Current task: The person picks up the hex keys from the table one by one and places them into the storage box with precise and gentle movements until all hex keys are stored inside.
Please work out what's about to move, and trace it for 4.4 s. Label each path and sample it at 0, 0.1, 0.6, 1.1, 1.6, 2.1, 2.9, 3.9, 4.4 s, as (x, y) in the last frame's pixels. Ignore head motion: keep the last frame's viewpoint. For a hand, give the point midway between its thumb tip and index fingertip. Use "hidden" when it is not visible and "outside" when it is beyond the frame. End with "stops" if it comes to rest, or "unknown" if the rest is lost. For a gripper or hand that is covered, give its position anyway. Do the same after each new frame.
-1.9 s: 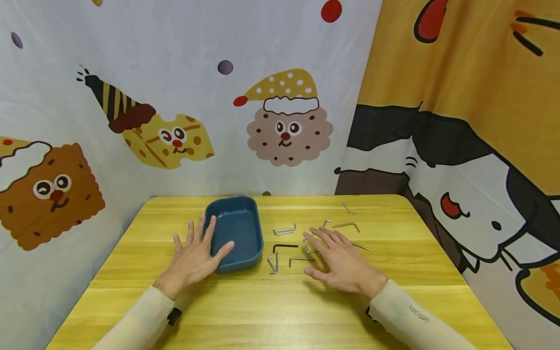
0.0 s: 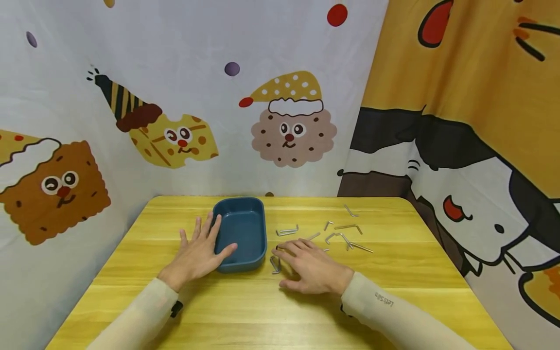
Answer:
small silver hex key: (279, 264) (279, 264) (279, 264) (279, 264) (280, 268) (280, 268) (281, 266) (280, 257) (277, 241)
right hand: (277, 269) (277, 270) (276, 271) (275, 268) (275, 269) (275, 269) (276, 270) (277, 258) (272, 243)

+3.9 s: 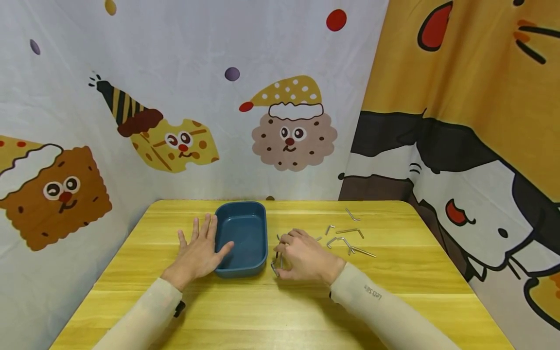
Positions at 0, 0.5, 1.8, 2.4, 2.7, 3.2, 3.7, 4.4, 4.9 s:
small silver hex key: (281, 262) (277, 246) (243, 223) (235, 223) (236, 224) (238, 226) stops
right hand: (277, 263) (273, 247) (238, 225) (233, 227) (235, 227) (231, 221) (244, 222) (294, 233) (327, 244)

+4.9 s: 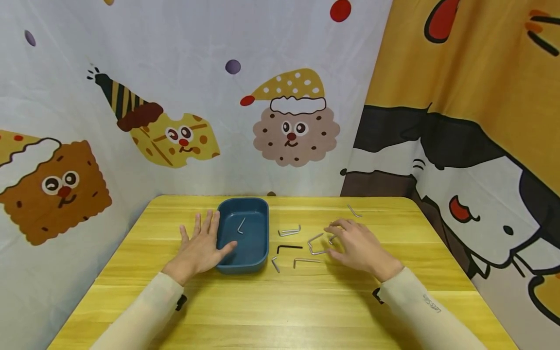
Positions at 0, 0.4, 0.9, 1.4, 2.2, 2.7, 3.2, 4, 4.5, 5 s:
long metallic hex key: (364, 248) (364, 248) (364, 248) (355, 244) (354, 245) (354, 245) (347, 243) (325, 236) (306, 231) (287, 226)
right hand: (329, 241) (343, 246) (353, 251) (354, 252) (356, 251) (357, 251) (351, 249) (327, 239) (308, 235) (288, 229)

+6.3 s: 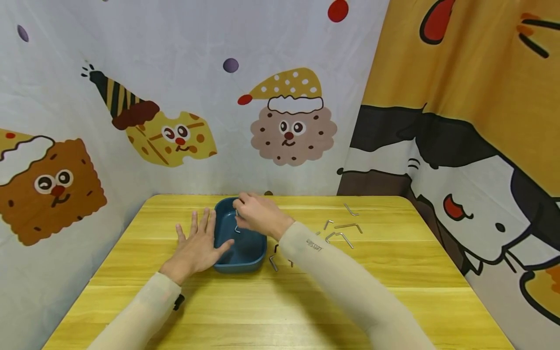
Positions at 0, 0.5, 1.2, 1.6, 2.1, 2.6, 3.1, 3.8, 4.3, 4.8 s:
right hand: (236, 215) (225, 213) (223, 215) (220, 212) (238, 215) (270, 221) (280, 254) (273, 268) (275, 271) (278, 270)

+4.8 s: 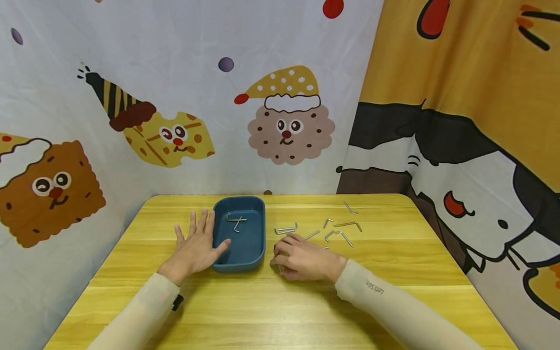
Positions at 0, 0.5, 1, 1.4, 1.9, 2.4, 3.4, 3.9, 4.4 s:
short thick silver hex key: (279, 267) (279, 259) (276, 248) (271, 240) (261, 233) (255, 228) (243, 222) (227, 220) (229, 219)
right hand: (276, 270) (278, 260) (276, 248) (268, 241) (259, 234) (253, 229) (240, 224) (224, 222) (223, 224)

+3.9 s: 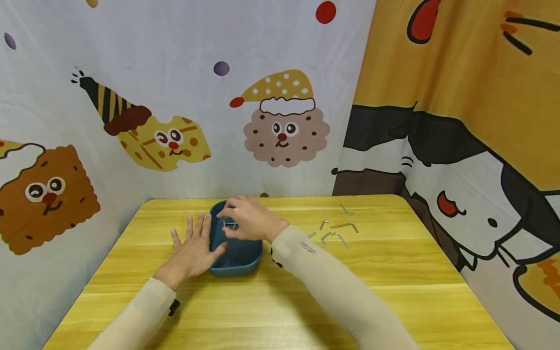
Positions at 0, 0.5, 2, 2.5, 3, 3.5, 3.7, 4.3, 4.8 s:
right hand: (220, 225) (219, 226) (238, 233) (245, 236) (258, 237) (277, 244) (285, 250) (299, 261) (292, 269)

